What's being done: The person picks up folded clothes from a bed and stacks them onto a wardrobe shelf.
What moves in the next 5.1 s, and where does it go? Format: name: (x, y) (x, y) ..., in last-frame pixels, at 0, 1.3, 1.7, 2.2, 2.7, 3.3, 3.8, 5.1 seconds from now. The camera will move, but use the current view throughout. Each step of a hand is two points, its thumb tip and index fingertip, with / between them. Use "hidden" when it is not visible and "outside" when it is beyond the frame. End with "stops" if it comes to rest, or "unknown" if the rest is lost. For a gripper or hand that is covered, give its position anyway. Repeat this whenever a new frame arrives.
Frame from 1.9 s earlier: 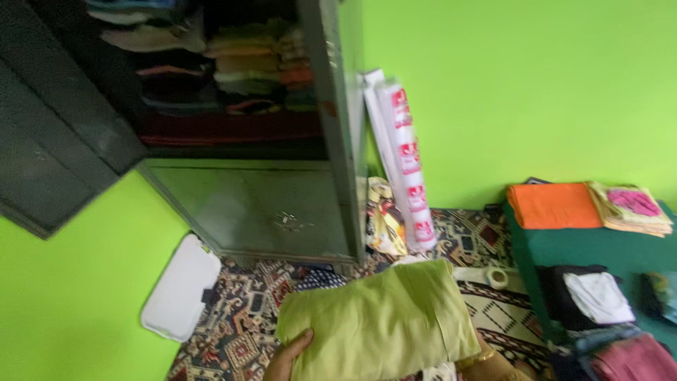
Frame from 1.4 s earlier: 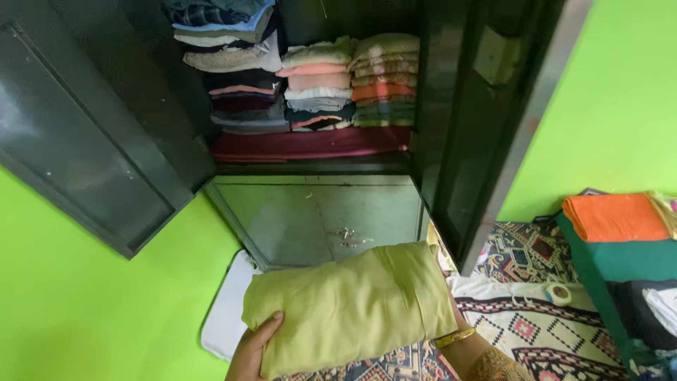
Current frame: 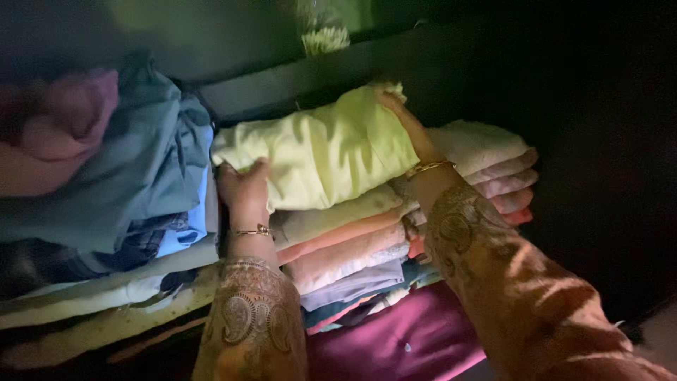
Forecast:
folded lime green cloth: (315, 150) (325, 179) (320, 183) (320, 183) (320, 183) hidden hidden hidden
left hand: (267, 161)/(251, 151) (307, 180)/(278, 172) (310, 202)/(303, 180) (473, 314)/(476, 300) outside unknown
right hand: (382, 97)/(365, 103) (325, 168)/(338, 149) (370, 170)/(374, 150) (561, 304)/(549, 278) outside unknown

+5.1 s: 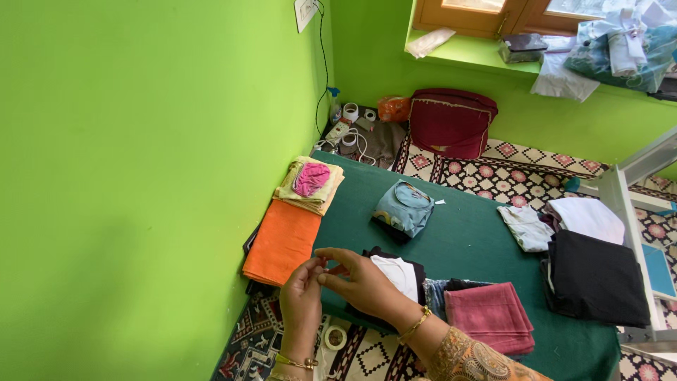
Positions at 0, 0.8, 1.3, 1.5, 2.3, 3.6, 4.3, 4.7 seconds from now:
pale green garment with pink underwear: (310, 180) (310, 180) (310, 180) (325, 167) (328, 149) (364, 285) outside outside
left hand: (321, 268)/(325, 257) (317, 211)/(317, 209) (329, 202)/(326, 193) (330, 194)/(327, 182) (318, 181)/(319, 170) (309, 303)/(307, 278) outside outside
right hand: (321, 278)/(319, 254) (336, 202)/(338, 201) (346, 205)/(354, 207) (345, 197)/(353, 200) (337, 181)/(326, 179) (381, 201)/(339, 209) (439, 271)/(370, 320) outside

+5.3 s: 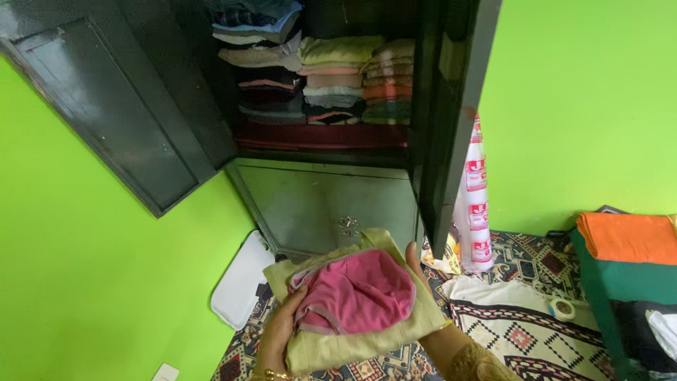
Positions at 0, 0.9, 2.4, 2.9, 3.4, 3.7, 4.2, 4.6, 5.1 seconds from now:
pale green garment with pink underwear: (354, 296) (315, 87) (321, 50) (316, 40) (308, 36) (308, 36) hidden hidden hidden
left hand: (302, 288)/(317, 290) (285, 90)/(290, 91) (307, 45)/(307, 40) (314, 49)/(313, 44) (328, 52)/(331, 46) (350, 81)/(355, 76) (404, 156)/(417, 158) (488, 209)/(504, 210) (601, 234)/(617, 235)
right hand: (417, 244)/(368, 249) (350, 45)/(326, 51) (338, 49)/(346, 47) (325, 46)/(331, 46) (334, 58)/(341, 51) (349, 82)/(357, 74) (401, 164)/(420, 160) (485, 219)/(511, 218) (593, 244)/(621, 240)

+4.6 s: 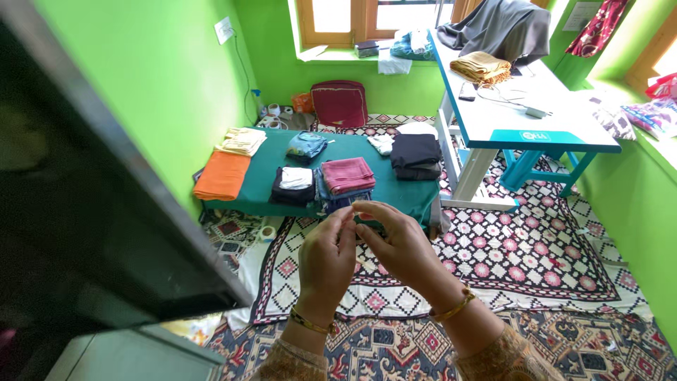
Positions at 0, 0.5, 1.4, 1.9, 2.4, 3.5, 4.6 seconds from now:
yellow embroidered cloth: (244, 140) (244, 140) (244, 140) (244, 140) (244, 140) (257, 157) (270, 152)
left hand: (350, 222)/(349, 209) (369, 157)/(367, 150) (267, 133)/(263, 127) (233, 128)/(233, 123) (252, 128)/(252, 126) (248, 170)/(247, 170) (265, 156)/(261, 156)
right hand: (355, 229)/(354, 208) (374, 166)/(371, 150) (269, 127)/(263, 118) (232, 122)/(232, 115) (254, 126)/(253, 124) (272, 170)/(276, 171) (276, 152)/(284, 155)

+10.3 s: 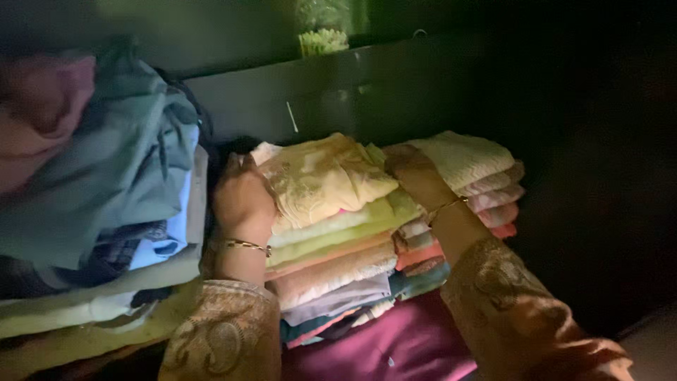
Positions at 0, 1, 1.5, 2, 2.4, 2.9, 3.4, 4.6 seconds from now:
yellow embroidered cloth: (323, 178) (419, 363) (419, 363) hidden hidden hidden hidden hidden
left hand: (257, 180)/(253, 172) outside unknown
right hand: (391, 163)/(388, 153) outside unknown

